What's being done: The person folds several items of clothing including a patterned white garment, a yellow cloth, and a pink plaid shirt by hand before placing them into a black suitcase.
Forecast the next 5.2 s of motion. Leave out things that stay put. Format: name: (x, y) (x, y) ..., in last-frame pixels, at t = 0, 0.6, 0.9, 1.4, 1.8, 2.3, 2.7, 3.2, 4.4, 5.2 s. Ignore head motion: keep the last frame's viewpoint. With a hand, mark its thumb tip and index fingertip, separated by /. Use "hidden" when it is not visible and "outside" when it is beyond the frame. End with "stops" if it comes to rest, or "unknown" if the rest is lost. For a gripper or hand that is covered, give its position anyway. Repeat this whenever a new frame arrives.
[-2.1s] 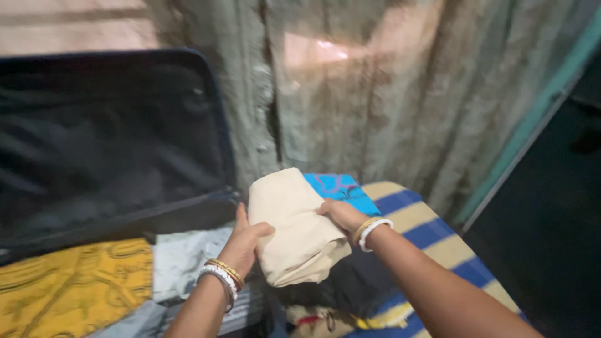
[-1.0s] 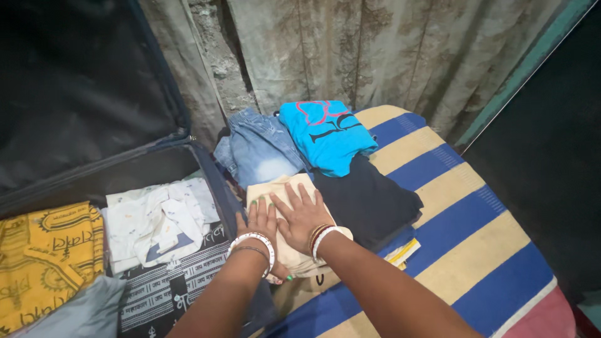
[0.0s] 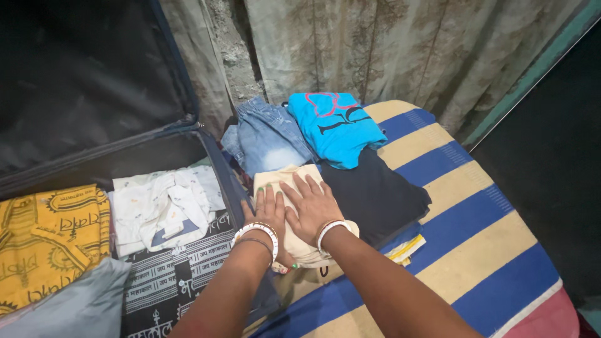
white patterned shirt: (166, 208) (166, 208) (166, 208) (166, 208) (164, 204) (164, 202) (112, 206) outside hidden outside
left hand: (289, 270)/(279, 196) (291, 265)/(282, 195) (234, 217)/(225, 186) (152, 262)/(143, 238) (149, 262)/(138, 242) (139, 257)/(133, 251) outside unknown
right hand: (289, 211)/(284, 182) (291, 211)/(284, 188) (249, 181)/(242, 168) (188, 253)/(177, 245) (183, 232)/(182, 232) (184, 232)/(187, 232) (23, 160)/(16, 153) unknown

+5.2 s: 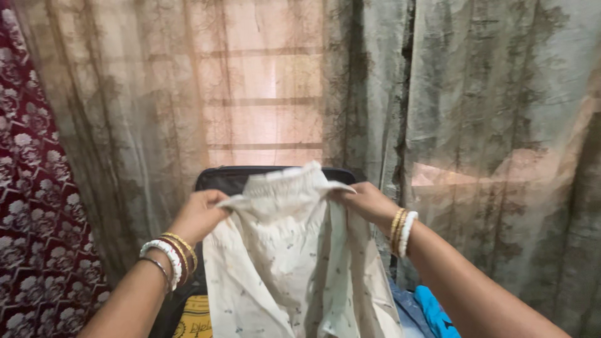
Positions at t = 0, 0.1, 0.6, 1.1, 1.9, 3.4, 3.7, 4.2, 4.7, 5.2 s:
white patterned shirt: (293, 258) (296, 268) (294, 243) (304, 245) (301, 214) (304, 161) (300, 163) (310, 217) (300, 240) (285, 257)
left hand: (232, 209)/(235, 205) (233, 225)/(238, 222) (249, 198)/(258, 210) (277, 178)/(268, 194) (286, 147)/(299, 143) (219, 140)/(229, 137) (220, 147)/(229, 148) (264, 205)/(291, 211) (282, 200)/(302, 205) (223, 175)/(267, 188)
right hand: (333, 194)/(334, 206) (337, 206)/(334, 213) (335, 185)/(325, 194) (325, 176)/(324, 191) (292, 154)/(293, 150) (334, 34)/(344, 36) (349, 43)/(335, 61) (309, 120)/(297, 132) (327, 134)/(312, 152) (301, 216)/(294, 217)

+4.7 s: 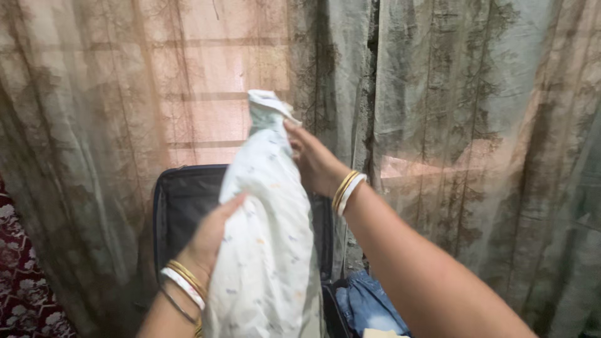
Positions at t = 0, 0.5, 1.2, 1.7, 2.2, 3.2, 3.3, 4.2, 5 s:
white patterned shirt: (266, 235) (251, 253) (270, 266) (260, 261) (276, 276) (252, 231) (240, 236) (269, 276) (252, 267)
left hand: (244, 195)/(265, 199) (177, 172)/(228, 183) (233, 235)/(247, 228) (202, 236)/(209, 230) (290, 273)/(268, 194) (225, 203)/(222, 182) (201, 219)/(209, 199) (225, 229)/(230, 234) (196, 217)/(225, 215)
right hand: (287, 124)/(274, 144) (264, 211)/(258, 212) (285, 209)/(271, 222) (284, 226)/(271, 230) (282, 205)/(270, 212) (273, 227)/(245, 242) (297, 206)/(265, 213) (283, 230)/(270, 233) (304, 199)/(280, 218)

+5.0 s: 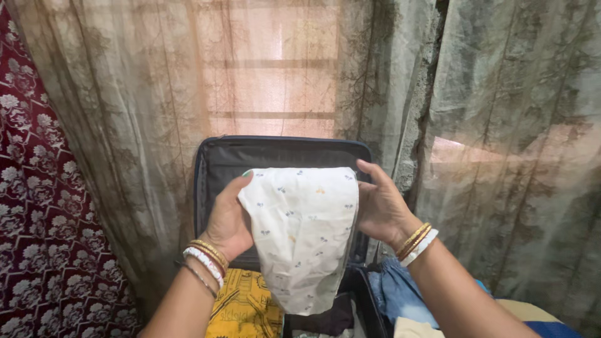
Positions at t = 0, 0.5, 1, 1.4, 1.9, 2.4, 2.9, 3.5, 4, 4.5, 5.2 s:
white patterned shirt: (302, 235) (311, 245) (291, 228) (294, 240) (320, 278) (305, 298) (314, 285) (305, 227) (227, 268) (236, 245) (274, 213)
left hand: (249, 177)/(278, 178) (278, 193)/(292, 192) (256, 159)/(274, 155) (206, 164)/(233, 165) (299, 258)/(300, 244) (277, 261)/(241, 241) (293, 281)/(293, 251) (256, 255)/(261, 261) (236, 260)/(262, 254) (229, 257)/(255, 251) (259, 213)/(287, 209)
right hand: (362, 170)/(333, 187) (331, 173)/(352, 164) (316, 228)/(308, 209) (317, 213)/(307, 216) (335, 229)/(324, 242) (325, 268)/(344, 232) (337, 291)/(338, 258) (332, 258)/(344, 237) (252, 254)/(277, 223) (277, 217)/(289, 207) (316, 202)/(295, 209)

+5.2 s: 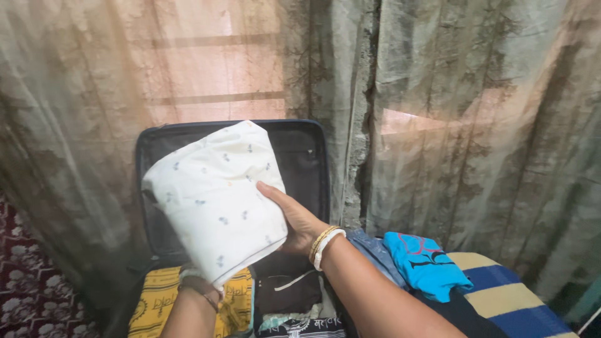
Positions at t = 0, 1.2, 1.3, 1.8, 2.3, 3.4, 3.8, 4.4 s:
white patterned shirt: (221, 202) (376, 228) (375, 241) (374, 248) (372, 252) (371, 257) stops
yellow printed shirt: (188, 302) (188, 302) (188, 302) (188, 302) (188, 302) (188, 302) (188, 302) (206, 319)
left hand: (205, 204)/(237, 196) (357, 224)/(358, 229) (355, 233)/(340, 237) (380, 283)/(362, 243) (377, 294)/(361, 248) (321, 260)/(321, 239) (238, 308)/(225, 272) (178, 285)/(179, 275)
right hand: (261, 185)/(242, 194) (406, 228)/(395, 235) (394, 240)/(399, 247) (372, 250)/(378, 236) (370, 255)/(377, 242) (331, 245)/(329, 225) (241, 297)/(245, 272) (228, 261)/(228, 261)

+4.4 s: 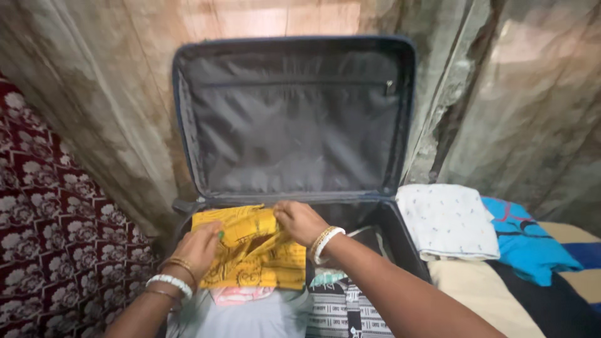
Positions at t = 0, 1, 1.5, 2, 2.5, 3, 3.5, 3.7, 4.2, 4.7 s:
yellow printed shirt: (249, 249) (310, 152) (330, 29) (319, 174) (330, 154) (340, 176) (324, 173) (323, 167) (331, 155) (322, 123)
left hand: (219, 233)/(220, 221) (206, 69)/(208, 38) unknown
right hand: (275, 213)/(275, 211) (429, 15)/(393, 31) unknown

